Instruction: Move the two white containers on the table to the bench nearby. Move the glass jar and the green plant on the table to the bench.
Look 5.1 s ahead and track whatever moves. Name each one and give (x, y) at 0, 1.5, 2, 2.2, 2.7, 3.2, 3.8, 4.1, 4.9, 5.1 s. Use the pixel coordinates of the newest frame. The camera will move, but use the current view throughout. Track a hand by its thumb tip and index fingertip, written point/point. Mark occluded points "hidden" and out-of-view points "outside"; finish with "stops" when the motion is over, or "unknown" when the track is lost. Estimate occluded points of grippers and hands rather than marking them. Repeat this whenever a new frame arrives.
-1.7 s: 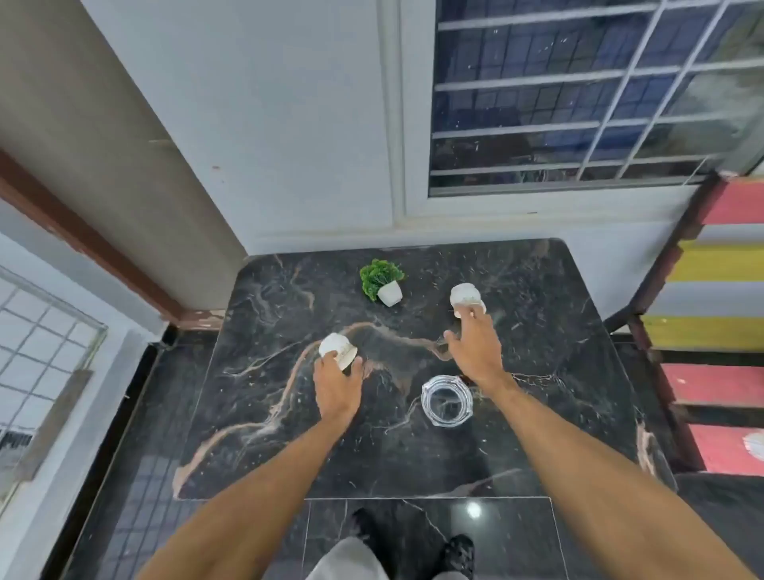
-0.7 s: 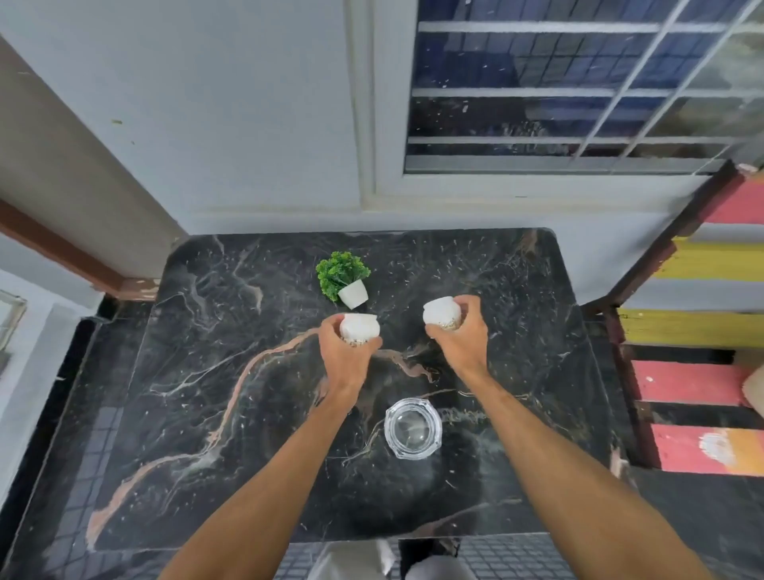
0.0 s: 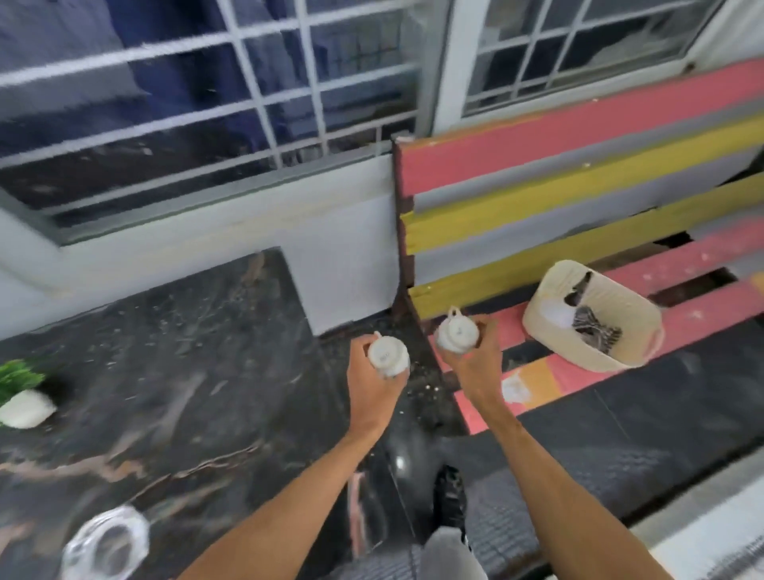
white ceramic cup: (388, 355) (454, 337) stops
white ceramic cup: (457, 334) (495, 326) stops
clear glass jar: (107, 547) (107, 547) (107, 547) (107, 547) (77, 534) (93, 454) (218, 399) (404, 385) (525, 385) (525, 386)
small green plant in white pot: (20, 392) (20, 392) (20, 392) (20, 392) (20, 392) (10, 389) (149, 372) (320, 364) (487, 392) (490, 392)
left hand: (410, 368)/(382, 344) (417, 378)/(396, 343) (98, 566)/(95, 541) outside outside (26, 392)/outside (165, 406)/(148, 385) (336, 399)/(324, 376) (498, 409)/(491, 389) (503, 409)/(491, 386)
right hand: (437, 342)/(467, 324) (450, 352)/(462, 324) (168, 524)/(172, 493) (96, 568)/(117, 526) (99, 523)/(88, 533) (114, 445)/(99, 450) (240, 399)/(240, 399) (427, 390)/(428, 386) (543, 392)/(545, 387) (539, 391)/(542, 388)

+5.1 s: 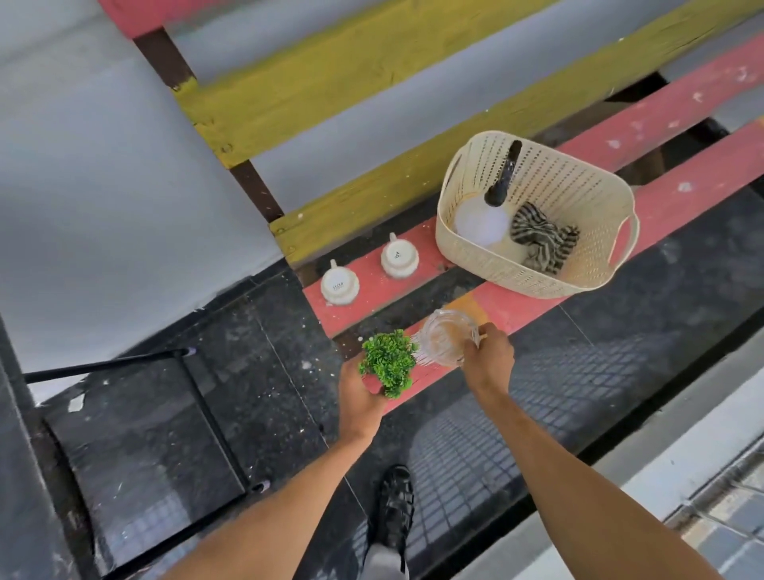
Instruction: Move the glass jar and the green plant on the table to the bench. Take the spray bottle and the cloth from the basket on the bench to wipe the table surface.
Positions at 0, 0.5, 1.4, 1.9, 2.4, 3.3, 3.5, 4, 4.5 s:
white spray bottle with black nozzle: (487, 208) (487, 208) (494, 209) (511, 146) outside outside outside outside outside
black and white striped cloth: (543, 237) (543, 237) (539, 225) (551, 176) (230, 219) outside outside outside outside
left hand: (412, 381)/(393, 350) (380, 402)/(352, 334) (501, 217)/(482, 174) (520, 134)/(521, 110) outside outside outside outside outside
right hand: (469, 342)/(474, 336) (503, 351)/(518, 332) (527, 259)/(535, 210) (568, 202)/(558, 172) (275, 253)/(251, 200) outside outside outside outside

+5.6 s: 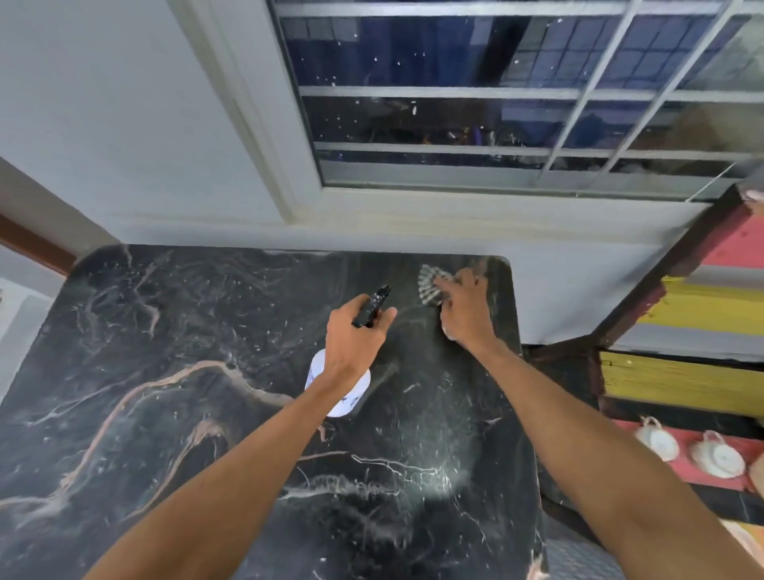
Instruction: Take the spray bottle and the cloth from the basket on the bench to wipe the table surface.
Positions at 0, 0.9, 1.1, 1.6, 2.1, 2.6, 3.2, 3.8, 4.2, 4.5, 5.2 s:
white spray bottle with black nozzle: (345, 368) (142, 417) (80, 404) outside outside outside (105, 487) outside outside outside outside
black and white striped cloth: (437, 287) (274, 300) (253, 280) (150, 284) (84, 253) (79, 329) (294, 348) (162, 354) (35, 414) (12, 377) outside
left hand: (390, 309)/(373, 326) (187, 336)/(162, 364) (130, 328)/(111, 352) (42, 321)/(25, 342) outside (15, 335)/(6, 353) (156, 399)/(133, 429) (30, 471)/(3, 512) outside outside outside
right hand: (454, 302)/(440, 281) (284, 312)/(278, 294) (259, 295)/(261, 278) (159, 290)/(158, 276) (97, 258)/(92, 246) (99, 337)/(73, 330) (303, 364)/(299, 343) (177, 367)/(168, 353) (59, 412)/(31, 406) (32, 382)/(18, 371) outside

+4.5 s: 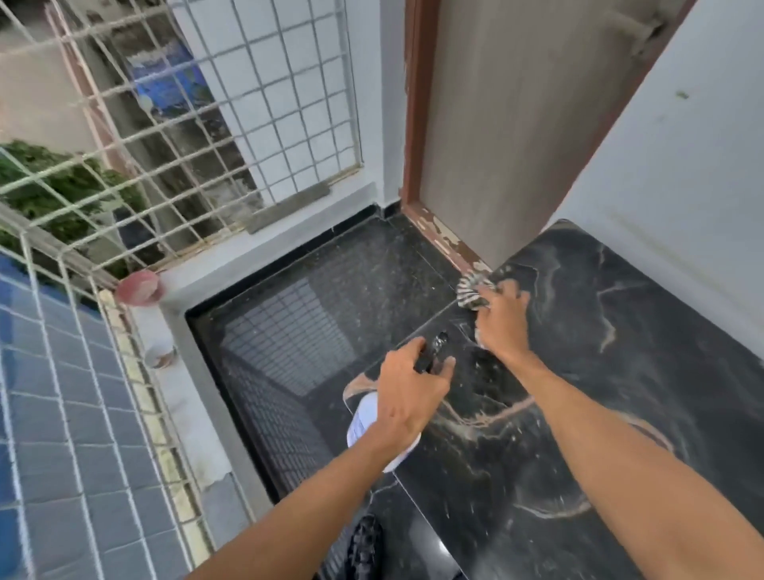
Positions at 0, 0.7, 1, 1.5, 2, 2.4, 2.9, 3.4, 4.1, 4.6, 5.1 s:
white spray bottle with black nozzle: (389, 419) (335, 527) outside outside outside (342, 490) (332, 455) (367, 551) outside outside outside
black and white striped cloth: (475, 294) (397, 393) (461, 450) outside (586, 545) (531, 399) (422, 393) (526, 568) outside outside (687, 577)
left hand: (449, 359)/(433, 372) (383, 443)/(377, 456) (411, 497)/(401, 524) outside (470, 560)/outside (414, 444)/(392, 457) (400, 412)/(391, 418) (450, 520)/(425, 532) outside outside (587, 570)/outside
right hand: (490, 312)/(478, 291) (421, 413)/(400, 389) (483, 477)/(460, 442) outside outside/(589, 542) (534, 430)/(536, 402) (439, 426)/(427, 390) outside/(527, 568) outside outside outside/(698, 578)

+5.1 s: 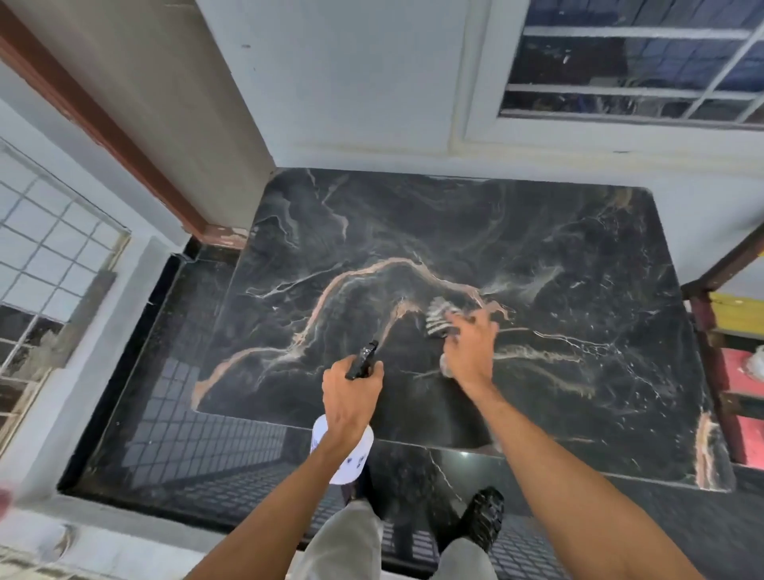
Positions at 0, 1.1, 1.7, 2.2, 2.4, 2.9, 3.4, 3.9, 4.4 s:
white spray bottle with black nozzle: (345, 434) (206, 335) (230, 299) (197, 259) (188, 252) (181, 265) (234, 264) (344, 250) (367, 235)
black and white striped cloth: (443, 321) (293, 256) (291, 241) (293, 171) (272, 175) (244, 235) (321, 230) (442, 198) (446, 181)
left hand: (379, 362)/(368, 381) (236, 277)/(228, 289) (257, 249)/(246, 260) (226, 213)/(219, 224) (216, 207)/(211, 220) (210, 214)/(208, 226) (269, 217)/(263, 226) (374, 206)/(367, 216) (397, 192)/(389, 204)
right hand: (457, 339)/(449, 316) (308, 265)/(294, 252) (307, 247)/(291, 235) (299, 180)/(297, 170) (281, 179)/(274, 170) (259, 247)/(243, 232) (335, 242)/(324, 228) (448, 215)/(446, 200) (459, 193)/(451, 177)

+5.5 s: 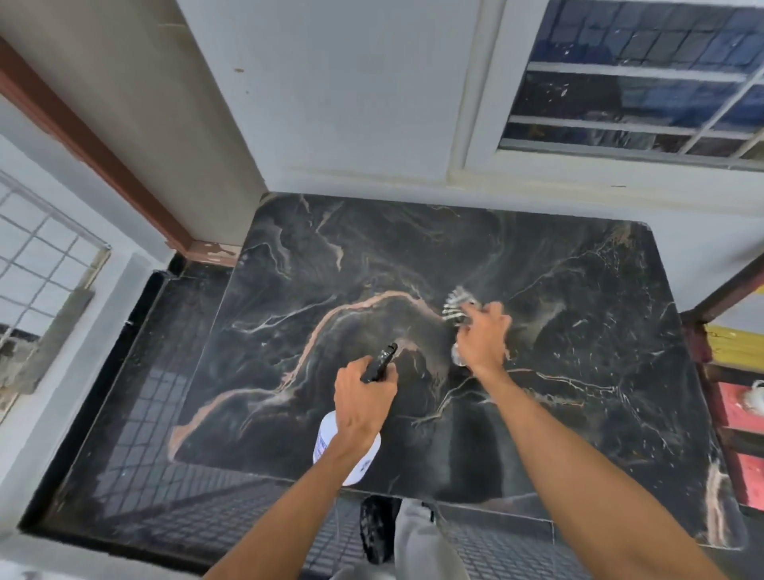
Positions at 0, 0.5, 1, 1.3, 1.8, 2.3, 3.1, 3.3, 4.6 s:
white spray bottle with black nozzle: (352, 433) (302, 472) (425, 551) outside outside (503, 573) (618, 558) (624, 542) (451, 402)
black and white striped cloth: (460, 307) (329, 359) (501, 400) (624, 439) (680, 448) (652, 477) (709, 447) (689, 447) (535, 314)
left hand: (389, 366)/(379, 388) (330, 391)/(327, 403) (445, 458)/(444, 483) (560, 503)/(555, 539) (582, 509)/(576, 539) (548, 497)/(541, 515) (650, 482)/(651, 505) (649, 455)/(647, 478) (475, 342)/(470, 358)
right hand: (468, 329)/(460, 307) (359, 361)/(333, 347) (528, 419)/(499, 393) (652, 464)/(628, 433) (694, 486)/(682, 451) (670, 519)/(654, 477) (736, 488)/(714, 448) (718, 481)/(693, 448) (548, 336)/(536, 313)

